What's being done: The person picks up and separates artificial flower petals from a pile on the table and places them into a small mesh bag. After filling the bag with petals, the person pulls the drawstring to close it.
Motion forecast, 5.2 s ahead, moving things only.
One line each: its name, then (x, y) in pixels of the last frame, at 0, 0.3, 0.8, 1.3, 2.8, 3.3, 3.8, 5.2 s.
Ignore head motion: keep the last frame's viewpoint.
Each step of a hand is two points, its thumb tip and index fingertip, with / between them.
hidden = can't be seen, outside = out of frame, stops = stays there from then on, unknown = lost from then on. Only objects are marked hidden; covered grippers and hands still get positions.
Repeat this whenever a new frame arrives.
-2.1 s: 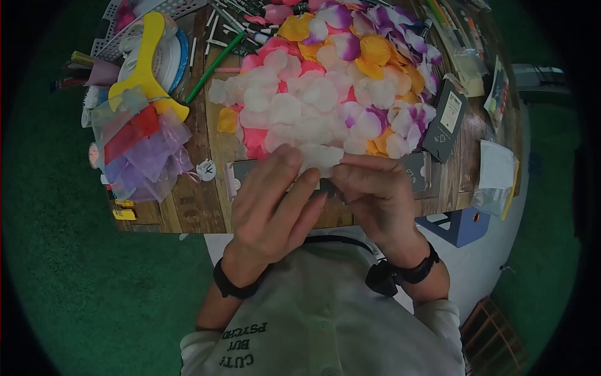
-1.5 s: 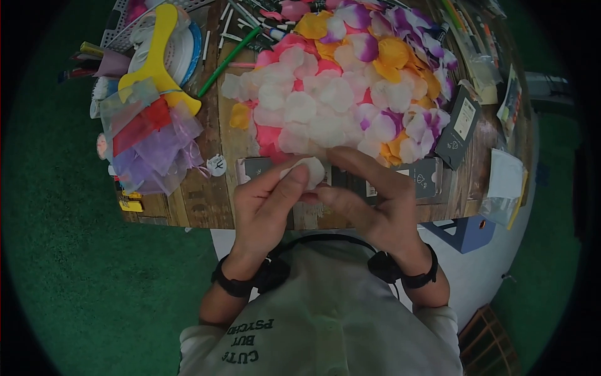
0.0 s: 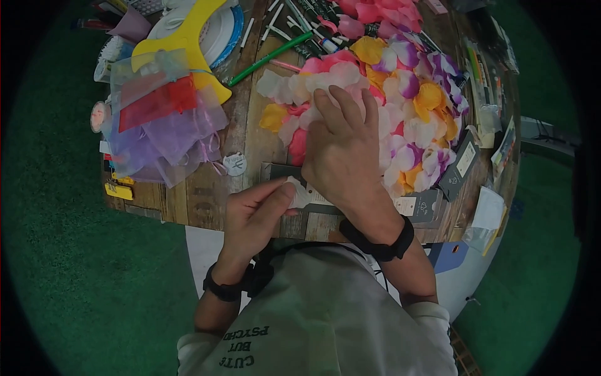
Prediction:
stack of white fabric petals: (298, 193) (292, 189) (270, 192) (307, 163) (391, 116) (387, 158) (352, 168) (349, 194)
white fabric petal: (324, 113) (328, 153) (291, 122) (311, 160) hidden hidden hidden hidden
white fabric petal: hidden hidden hidden hidden (402, 138) (403, 142) (353, 172) hidden
left hand: (287, 191)/(293, 178) (279, 183)/(288, 174) (260, 189)/(270, 182) (298, 176)/(294, 146) (381, 128)/(387, 115) (382, 180)/(386, 160) (343, 159)/(344, 144) (340, 187)/(342, 176)
right hand: (315, 138)/(321, 130) (342, 144)/(341, 135) (302, 137)/(298, 124) (318, 176)/(306, 155) (411, 148)/(419, 122) (418, 151)/(408, 130) (371, 180)/(369, 162) (426, 147)/(432, 135)

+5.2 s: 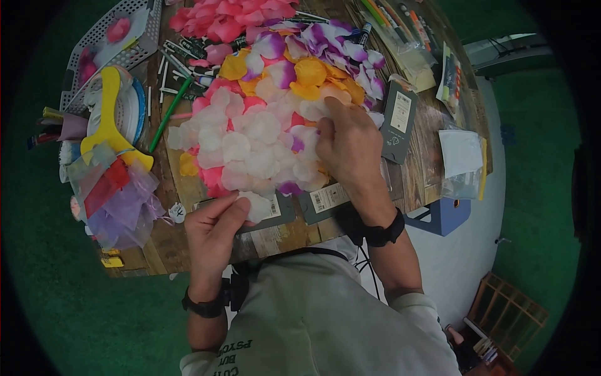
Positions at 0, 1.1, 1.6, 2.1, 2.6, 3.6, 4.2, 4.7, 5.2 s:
stack of white fabric petals: (255, 207) (249, 186) (264, 185) (255, 183) (263, 190) (283, 215) (283, 213) (290, 209) (286, 205)
white fabric petal: hidden hidden (349, 159) (349, 159) (349, 159) (285, 216) (282, 214) hidden hidden
left hand: (241, 204)/(244, 192) (233, 181)/(239, 165) (239, 186)/(254, 169) (243, 184)/(251, 173) (250, 188)/(258, 178) (269, 203)/(283, 194) (270, 201)/(282, 200) (279, 206)/(288, 198) (275, 202)/(286, 195)
right hand: (328, 124)/(329, 109) (262, 197)/(254, 174) (268, 188)/(270, 152) (314, 178)/(315, 165) (373, 148)/(376, 139) (313, 220)/(293, 215) (310, 213)/(291, 209) (315, 214)/(296, 210) (356, 151)/(359, 143)

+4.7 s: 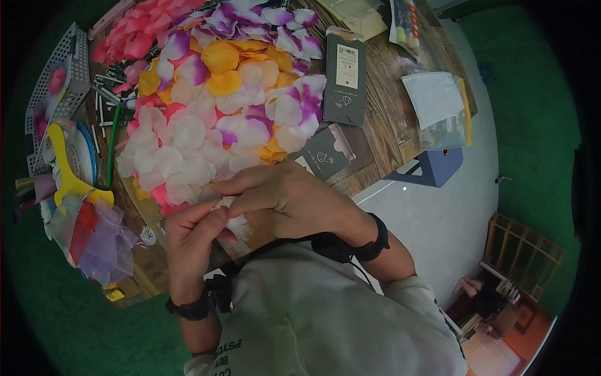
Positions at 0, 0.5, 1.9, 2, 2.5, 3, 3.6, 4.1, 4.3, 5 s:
stack of white fabric petals: (230, 212) (228, 208) (198, 195) (193, 190) (203, 194) (211, 193) (212, 195) (198, 226) (212, 216) (200, 211)
white fabric petal: (289, 137) (286, 137) (205, 181) (211, 175) (205, 189) hidden hidden hidden hidden hidden
white petal with printed motif: hidden hidden (275, 105) (275, 105) (275, 105) (275, 105) (275, 101) (211, 182) (206, 193) (209, 179)
left hand: (218, 213)/(229, 200) (214, 208)/(226, 197) (186, 202)/(196, 182) (181, 197)/(190, 179) (191, 207)/(200, 177) (206, 209)/(214, 183) (198, 206)/(207, 187) (177, 230)/(188, 202) (195, 228)/(205, 202) (191, 218)/(194, 196)
right hand: (257, 212)/(232, 214) (294, 126)/(294, 116) (223, 177)/(214, 162) (228, 169)/(222, 153) (215, 186)/(210, 163) (225, 190)/(221, 172) (284, 115)/(285, 104) (242, 185)/(235, 183) (230, 202)/(221, 200) (221, 183)/(215, 170)

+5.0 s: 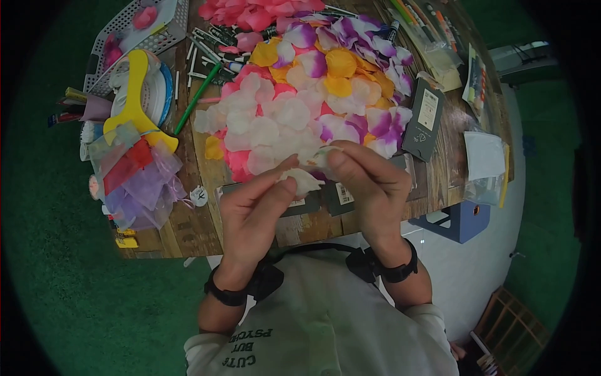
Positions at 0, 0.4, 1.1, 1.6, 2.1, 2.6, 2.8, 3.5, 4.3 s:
stack of white fabric petals: (301, 182) (300, 186) (309, 192) (311, 190) (309, 188) (309, 187) (314, 183) (321, 200) (289, 195)
white petal with printed motif: (319, 158) (301, 186) (308, 192) (310, 190) (309, 188) (308, 187) (314, 183) hidden hidden
white fabric petal: hidden hidden (382, 153) (382, 153) (376, 156) (382, 157) (346, 210) (323, 202) hidden
left hand: (291, 186)/(300, 167) (286, 182)/(296, 168) (308, 199)/(312, 180) (299, 190)/(306, 179) unknown
right hand: (332, 164)/(328, 152) (319, 185)/(318, 172) (328, 188)/(329, 164) (393, 160)/(402, 148) (389, 155)/(391, 148) (390, 157)/(391, 145) (359, 197)/(355, 178) (338, 194)/(337, 174) (333, 157)/(340, 142)

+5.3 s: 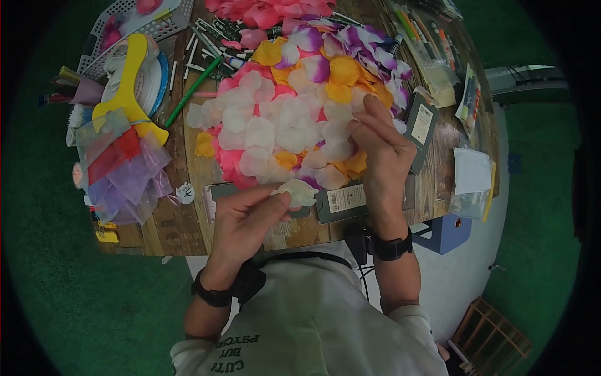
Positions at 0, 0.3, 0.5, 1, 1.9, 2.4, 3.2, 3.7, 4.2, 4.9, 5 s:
stack of white fabric petals: (296, 194) (296, 184) (289, 189) (290, 181) (288, 181) (297, 187) (295, 190) (289, 192) (282, 183) stops
white fabric petal: (340, 141) (337, 140) (288, 195) (288, 190) (288, 181) hidden hidden hidden hidden hidden hidden
white fabric petal: hidden hidden hidden hidden hidden hidden (342, 136) (324, 138) (290, 185) (288, 185) hidden
left hand: (284, 197)/(293, 189) (283, 190)/(295, 185) (276, 188)/(293, 177) (273, 184)/(288, 175) (271, 187)/(282, 181) (283, 194)/(294, 189) (286, 197)/(295, 191) (280, 198)/(289, 196) (272, 185)/(280, 179) (280, 195)/(293, 184) (280, 193)/(291, 182)
right hand: (361, 128)/(360, 113) (357, 157)/(356, 139) (319, 197)/(312, 187) (306, 194)/(310, 159) (309, 197)/(310, 165) (313, 194)/(314, 165) (325, 176)/(328, 161) (330, 131)/(331, 123) (312, 184)/(311, 172) (301, 187)/(303, 165) (299, 185)/(301, 166)

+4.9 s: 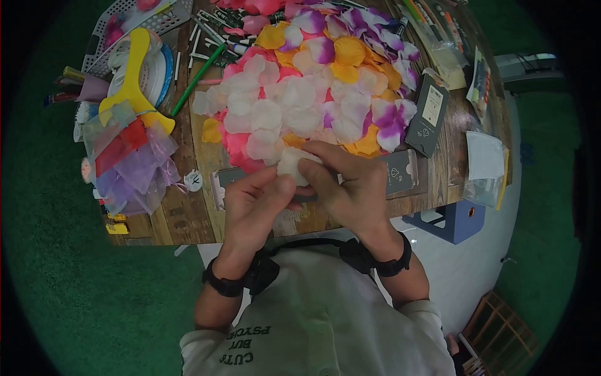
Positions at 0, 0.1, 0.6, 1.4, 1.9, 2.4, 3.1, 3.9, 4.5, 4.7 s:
stack of white fabric petals: (295, 165) (291, 165) (268, 159) (287, 173) (285, 163) (298, 170) (281, 168) (289, 177) (282, 168) (292, 171)
white fabric petal: hidden hidden (321, 116) (288, 152) (285, 159) (298, 170) hidden hidden hidden hidden
white fabric petal: hidden hidden hidden hidden hidden hidden (306, 101) (274, 153) (282, 166) (292, 171)
left hand: (286, 175)/(300, 165) (287, 174)/(298, 163) (257, 167)/(267, 157) (278, 181)/(285, 158) (278, 167)/(288, 155) (293, 178)/(303, 165) (272, 173)/(279, 163) (269, 185)/(281, 167) (272, 172)/(285, 159) (277, 175)/(290, 162)
right hand: (308, 167)/(310, 145) (306, 166)/(308, 146) (321, 124)/(326, 118) (304, 164)/(297, 146) (307, 170)/(303, 153) (310, 170)/(313, 145) (310, 104)/(312, 95) (300, 155)/(290, 136) (304, 162)/(298, 141) (304, 168)/(303, 143)

